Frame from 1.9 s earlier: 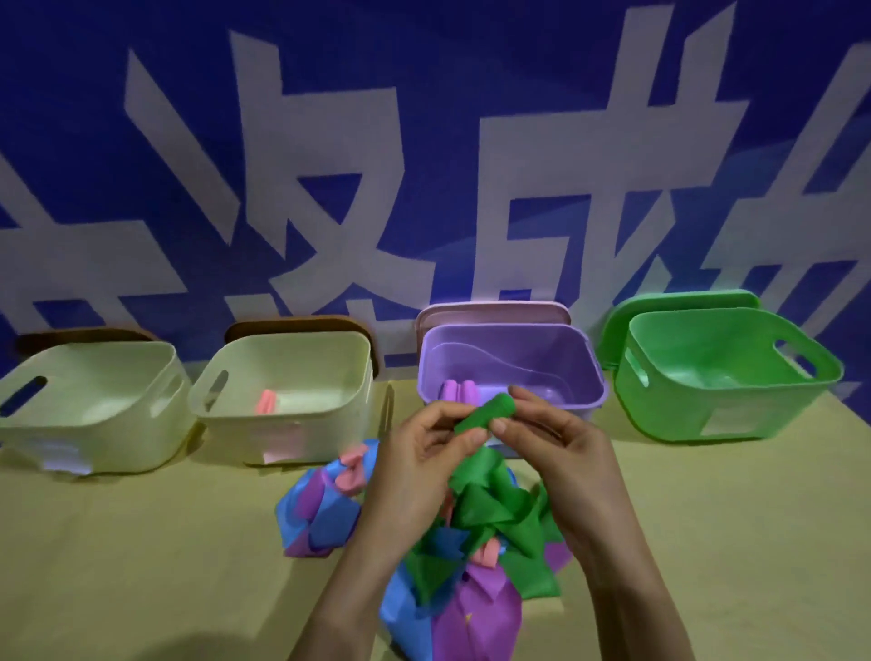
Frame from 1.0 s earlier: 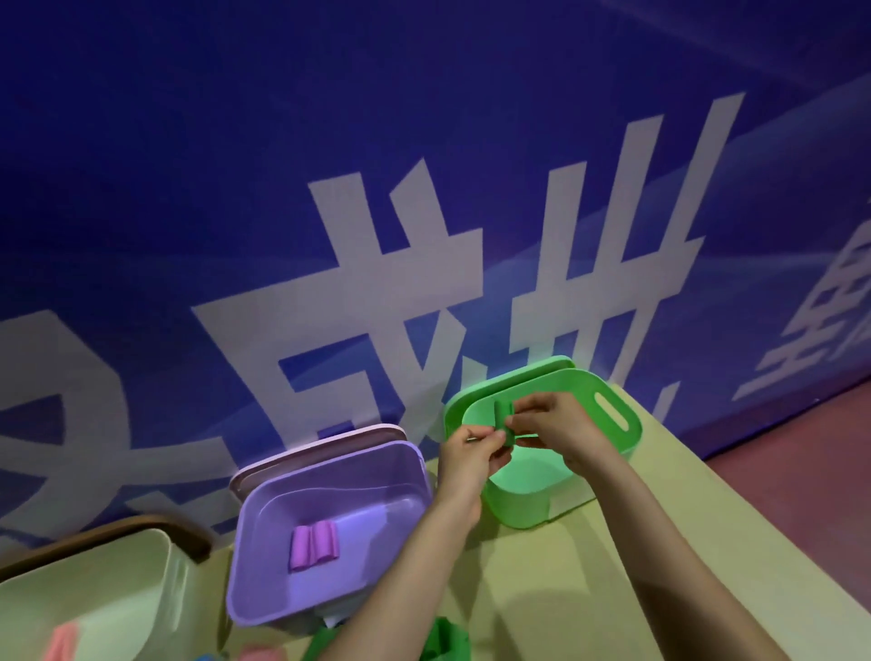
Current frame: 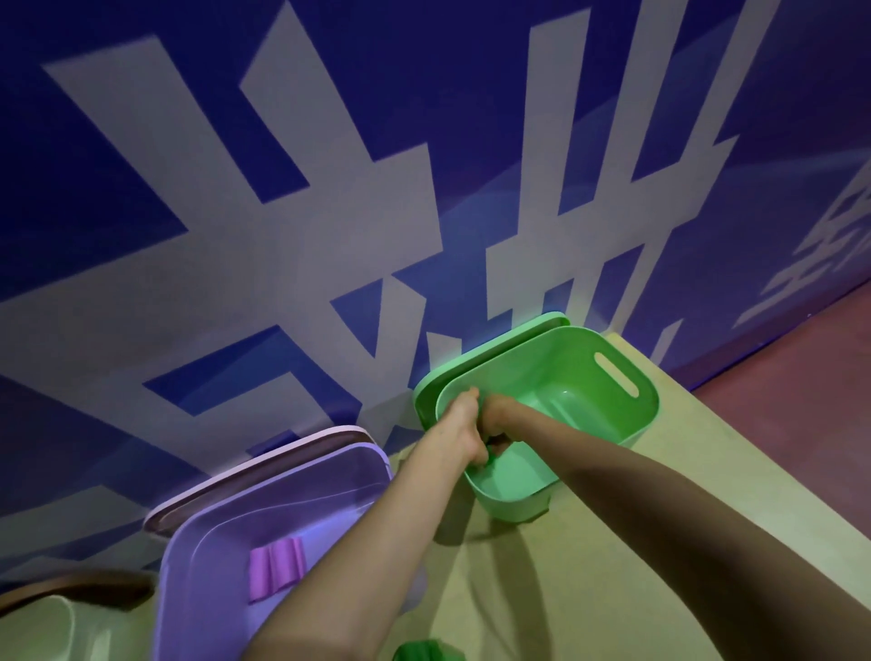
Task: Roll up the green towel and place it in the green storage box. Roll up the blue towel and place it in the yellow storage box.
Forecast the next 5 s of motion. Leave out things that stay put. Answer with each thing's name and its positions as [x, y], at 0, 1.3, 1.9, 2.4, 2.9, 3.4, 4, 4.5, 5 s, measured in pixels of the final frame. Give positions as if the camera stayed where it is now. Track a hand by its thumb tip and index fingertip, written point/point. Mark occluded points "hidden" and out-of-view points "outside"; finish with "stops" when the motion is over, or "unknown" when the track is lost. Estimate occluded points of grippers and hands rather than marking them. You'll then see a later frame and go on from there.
left hand: [488, 388]/[498, 418] outside outside outside outside outside outside outside outside
right hand: [470, 429]/[479, 441] outside outside outside outside outside outside unknown

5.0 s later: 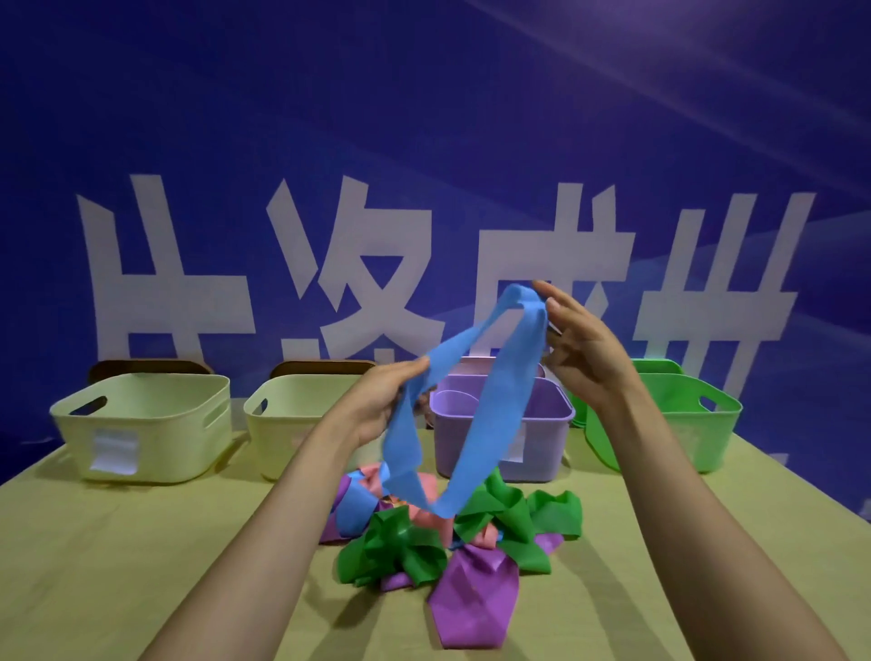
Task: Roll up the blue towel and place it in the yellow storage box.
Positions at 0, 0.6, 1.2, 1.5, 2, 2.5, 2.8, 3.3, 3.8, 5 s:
blue towel band: [479, 402] [484, 436] [491, 406] [472, 423] [485, 447] [468, 422] [476, 401] [478, 453] [467, 628] [460, 642]
left hand: [433, 361]/[442, 373] [467, 385]/[454, 370] [482, 315]/[480, 313] [474, 310]/[470, 303] [476, 344]/[476, 327] [492, 377]/[488, 366] [486, 464]/[495, 467] [494, 422]/[488, 415] [469, 570]/[476, 551] [451, 497]/[454, 495]
right hand: [540, 304]/[530, 285] [527, 322]/[527, 313] [516, 316]/[507, 307] [511, 322]/[496, 311] [488, 317]/[470, 309] [474, 318]/[473, 315] [496, 299]/[491, 296] [489, 339]/[486, 338] [466, 464]/[464, 463] [467, 510]/[458, 498]

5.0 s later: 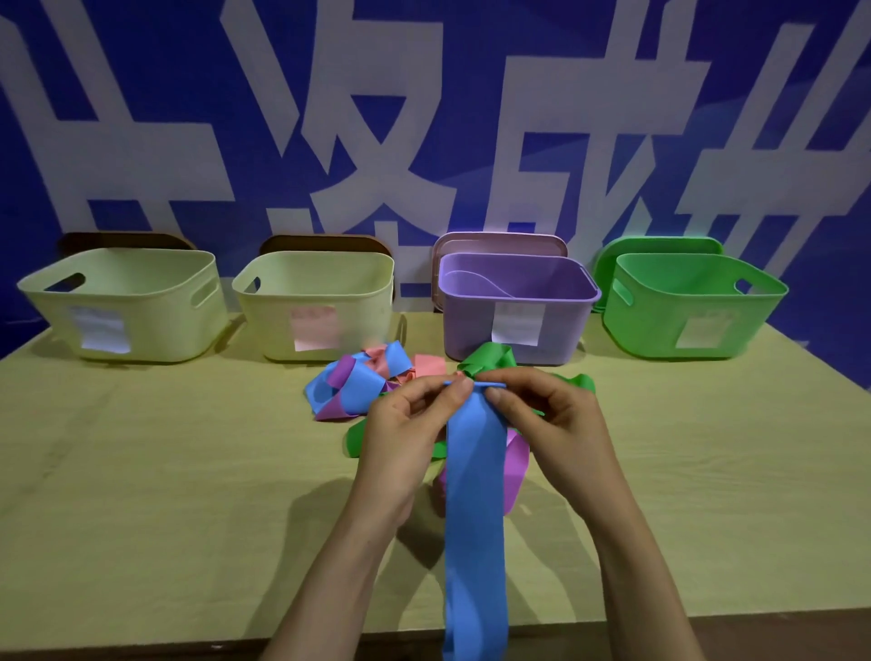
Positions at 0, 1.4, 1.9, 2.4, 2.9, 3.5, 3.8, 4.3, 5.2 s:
blue towel band: [475, 518] [472, 514] [478, 515] [477, 516] [478, 514] [479, 512] [477, 513] [481, 510] [489, 503]
left hand: [468, 379]/[472, 376] [470, 390]/[476, 385] [480, 409]/[481, 390] [481, 417]/[482, 395] [474, 408]/[475, 388] [484, 406]/[488, 396] [474, 401]/[477, 390] [484, 405]/[481, 392] [490, 405]/[486, 378]
right hand: [485, 393]/[476, 380] [481, 402]/[479, 376] [493, 394]/[488, 387] [491, 414]/[492, 401] [491, 396]/[478, 399] [493, 410]/[491, 391] [491, 411]/[488, 382] [498, 413]/[493, 388] [505, 401]/[500, 394]

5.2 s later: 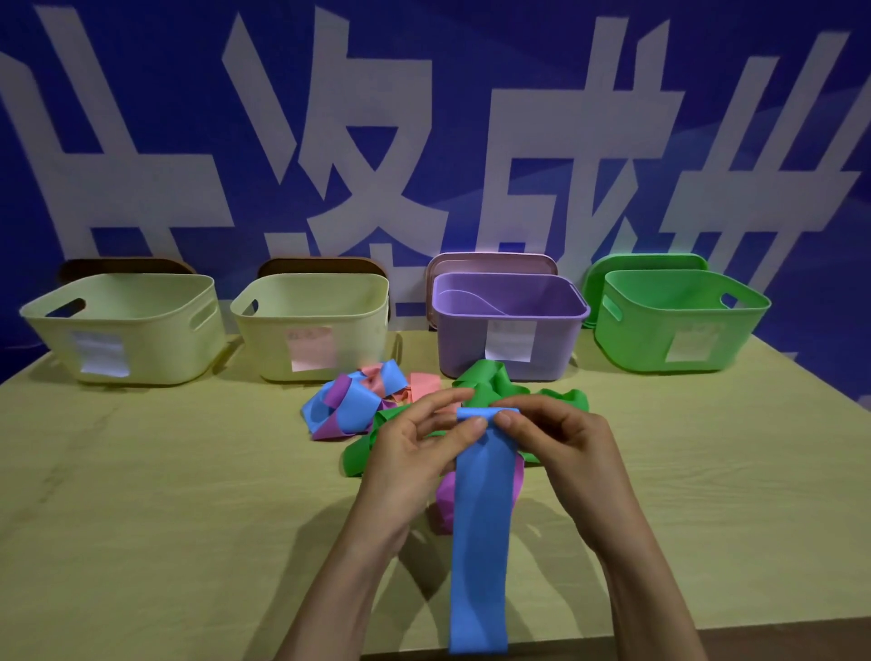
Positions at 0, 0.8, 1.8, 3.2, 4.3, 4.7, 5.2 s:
blue towel band: [482, 518] [472, 488] [468, 479] [474, 465] [475, 446] [480, 453] [478, 444]
left hand: [481, 421]/[478, 395] [472, 421]/[469, 403] [461, 422]/[460, 404] [477, 436]/[478, 409] [472, 419]/[477, 405] [475, 426]/[478, 403] [467, 418]/[478, 407]
right hand: [496, 417]/[491, 410] [492, 420]/[481, 406] [484, 438]/[483, 410] [495, 422]/[479, 422] [484, 432]/[484, 391] [492, 418]/[481, 410] [484, 442]/[482, 406]

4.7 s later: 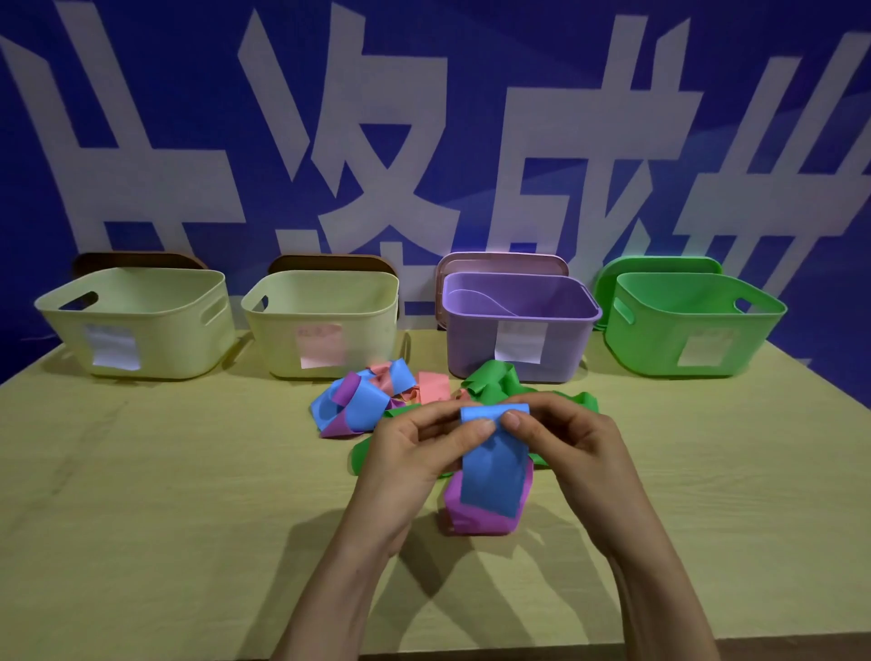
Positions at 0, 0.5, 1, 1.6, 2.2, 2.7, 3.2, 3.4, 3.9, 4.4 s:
blue towel band: [494, 455] [492, 447] [492, 452] [485, 438] [487, 441] [501, 431] [488, 426] [485, 430] [474, 420] [457, 417]
left hand: [489, 428]/[492, 405] [482, 420]/[491, 409] [485, 427]/[484, 398] [493, 441]/[488, 417] [486, 420]/[495, 408] [487, 432]/[488, 401] [488, 447]/[486, 407] [477, 419]/[481, 402] [469, 425]/[471, 398] [450, 420]/[453, 397]
right hand: [507, 421]/[495, 412] [497, 445]/[497, 408] [507, 416]/[491, 411] [501, 417]/[494, 394] [494, 444]/[494, 398] [517, 416]/[510, 402] [493, 437]/[494, 409] [490, 448]/[491, 419] [485, 407]/[482, 414] [459, 430]/[466, 393]

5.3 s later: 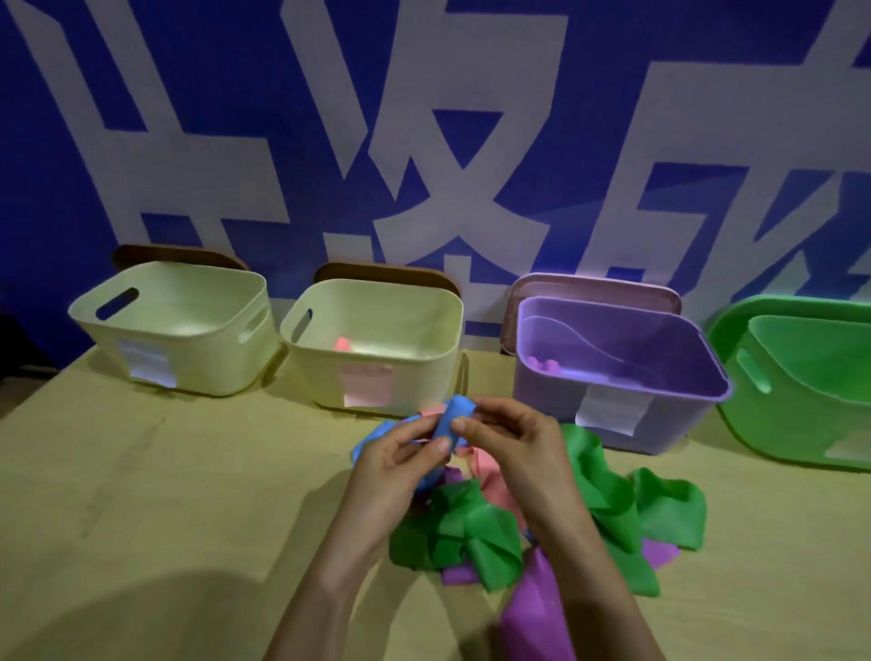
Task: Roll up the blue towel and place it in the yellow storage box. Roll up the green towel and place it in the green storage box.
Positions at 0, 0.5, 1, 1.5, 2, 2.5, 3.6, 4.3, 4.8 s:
blue towel band: [453, 421] [230, 207] [163, 275] [184, 343] [171, 330] [173, 331] [173, 331] hidden hidden
crumpled green towel band: [457, 533] [457, 533] [457, 533] [457, 533] [457, 533] [457, 533] [457, 533] [500, 541] [562, 451]
left hand: [449, 440]/[450, 412] [228, 224]/[228, 222] [138, 278]/[150, 276] [156, 307]/[162, 325] [160, 308]/[165, 333] [131, 252]/[152, 284] [528, 443]/[532, 426] [535, 510]/[542, 494] [530, 443]/[531, 436]
right hand: [453, 428]/[462, 404] [232, 204]/[231, 187] [163, 272]/[169, 278] [173, 345]/[189, 347] [171, 332]/[171, 328] [179, 275]/[180, 280] [613, 435]/[614, 417] [519, 533]/[511, 488] [611, 416]/[628, 400]

